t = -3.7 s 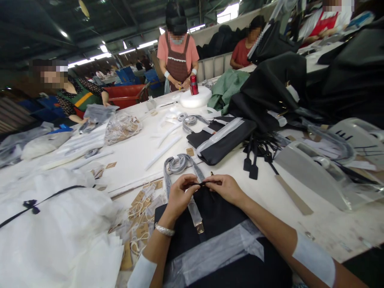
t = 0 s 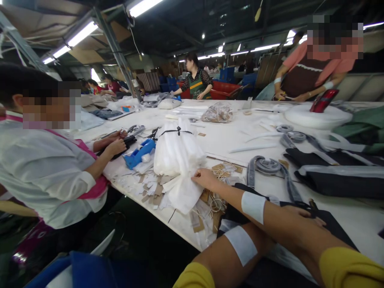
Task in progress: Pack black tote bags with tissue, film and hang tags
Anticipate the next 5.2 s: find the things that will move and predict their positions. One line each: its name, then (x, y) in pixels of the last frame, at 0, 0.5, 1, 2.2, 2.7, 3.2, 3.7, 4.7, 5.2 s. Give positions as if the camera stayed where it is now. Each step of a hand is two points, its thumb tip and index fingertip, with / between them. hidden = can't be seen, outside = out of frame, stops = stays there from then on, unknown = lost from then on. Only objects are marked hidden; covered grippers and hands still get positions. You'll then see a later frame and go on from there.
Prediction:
black leather hang tag: hidden hidden hidden (318, 216) (319, 212) (324, 212) (330, 213) stops
white tissue strip: hidden (193, 172) (286, 212) (274, 231) stops
white tissue strip: hidden hidden (278, 175) (226, 158) (228, 165) (277, 199) (288, 214) (291, 217) (292, 216)
right hand: (192, 178)/(196, 178) (198, 172)/(199, 174) (299, 167)/(296, 164) (298, 212)/(308, 223) (315, 209)/(321, 216) (326, 220)/(321, 217) (339, 221)/(331, 220) (348, 219)/(337, 218) (350, 219)/(340, 218)

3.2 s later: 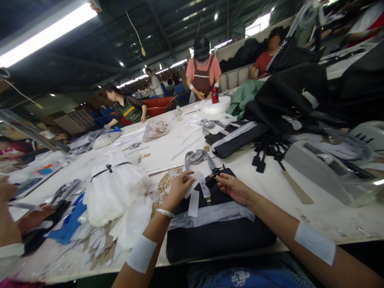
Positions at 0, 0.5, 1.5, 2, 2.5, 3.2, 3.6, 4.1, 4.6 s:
white tissue strip: (194, 182) (199, 189) (201, 190) (202, 188) (202, 188) (205, 187) (206, 187) (208, 186) (206, 191)
left hand: (194, 179)/(194, 174) (209, 180)/(206, 183) (212, 184)/(208, 183) (212, 182)/(208, 182) (211, 180)/(209, 181) (214, 178)/(212, 171) (215, 181)/(211, 177) stops
right hand: (216, 178)/(216, 177) (219, 175)/(220, 176) (222, 171)/(222, 173) (222, 171)/(223, 172) (220, 173)/(222, 175) (217, 176)/(218, 176) stops

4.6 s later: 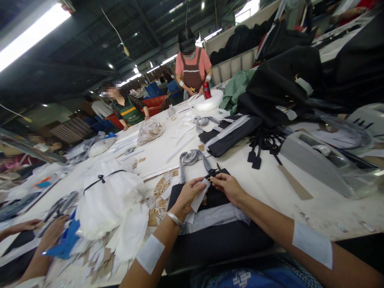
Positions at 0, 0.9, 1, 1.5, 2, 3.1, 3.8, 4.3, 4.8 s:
white tissue strip: (200, 195) (202, 194) (203, 193) (205, 187) (209, 187) (210, 182) stops
left hand: (207, 184)/(205, 179) (211, 183)/(208, 180) (212, 181)/(209, 180) (214, 175)/(211, 177) (215, 168)/(212, 169) (210, 180)/(211, 181) (214, 180)/(211, 181) stops
right hand: (210, 178)/(214, 180) (211, 176)/(212, 180) (210, 178)/(212, 180) (215, 175)/(212, 173) (213, 175)/(214, 177) (210, 177)/(212, 179) (222, 174)/(223, 175) unknown

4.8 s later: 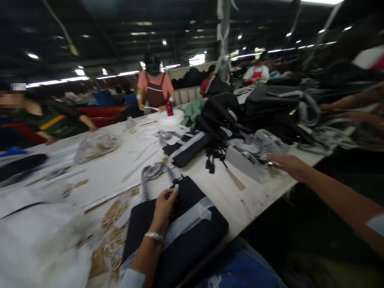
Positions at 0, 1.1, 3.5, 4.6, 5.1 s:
white tissue strip: (176, 189) (178, 190) (178, 188) (177, 199) (177, 199)
left hand: (181, 190)/(178, 192) (178, 189)/(179, 191) (175, 188)/(177, 193) (171, 178)/(171, 175) (174, 148)/(173, 153)

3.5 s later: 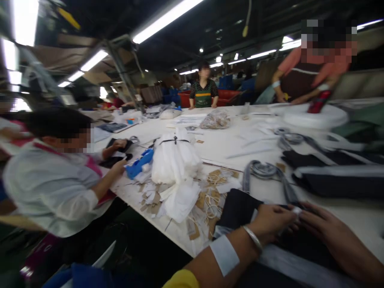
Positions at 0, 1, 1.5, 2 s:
white tissue strip: (296, 213) (295, 223) stops
black tote bag with wrapped handles: (333, 174) (333, 174) (347, 176) (351, 173)
left hand: (303, 214)/(302, 222) (310, 199)/(306, 195) (315, 161)/(303, 165) (300, 154)/(300, 154)
right hand: (298, 212)/(299, 202) outside/(381, 208) (363, 180)/(364, 181) (351, 176)/(355, 171)

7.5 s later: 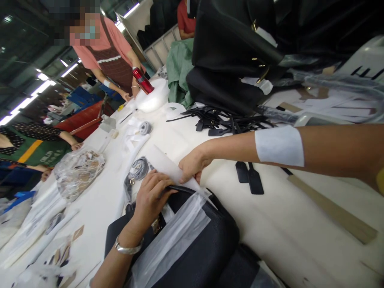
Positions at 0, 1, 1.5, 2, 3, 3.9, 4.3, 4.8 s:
black tote bag with wrapped handles: (174, 244) (178, 234) (181, 229) (177, 229) (177, 238) (178, 238) (180, 237) (180, 232)
long white foam strip: (177, 174) (189, 175) (189, 171) (189, 175) (188, 183) (200, 192) (202, 195) (203, 188)
left hand: (174, 188)/(173, 185) (170, 177)/(169, 175) (166, 173)/(166, 166) (165, 167)/(165, 166) (167, 168)/(170, 165) (166, 169)/(168, 166) stops
right hand: (178, 188)/(182, 185) (182, 183)/(183, 183) (169, 168)/(169, 167) (172, 173)/(175, 174) (206, 213)/(209, 204) (230, 217)/(223, 221) (227, 217)/(230, 222) (167, 165)/(175, 170)

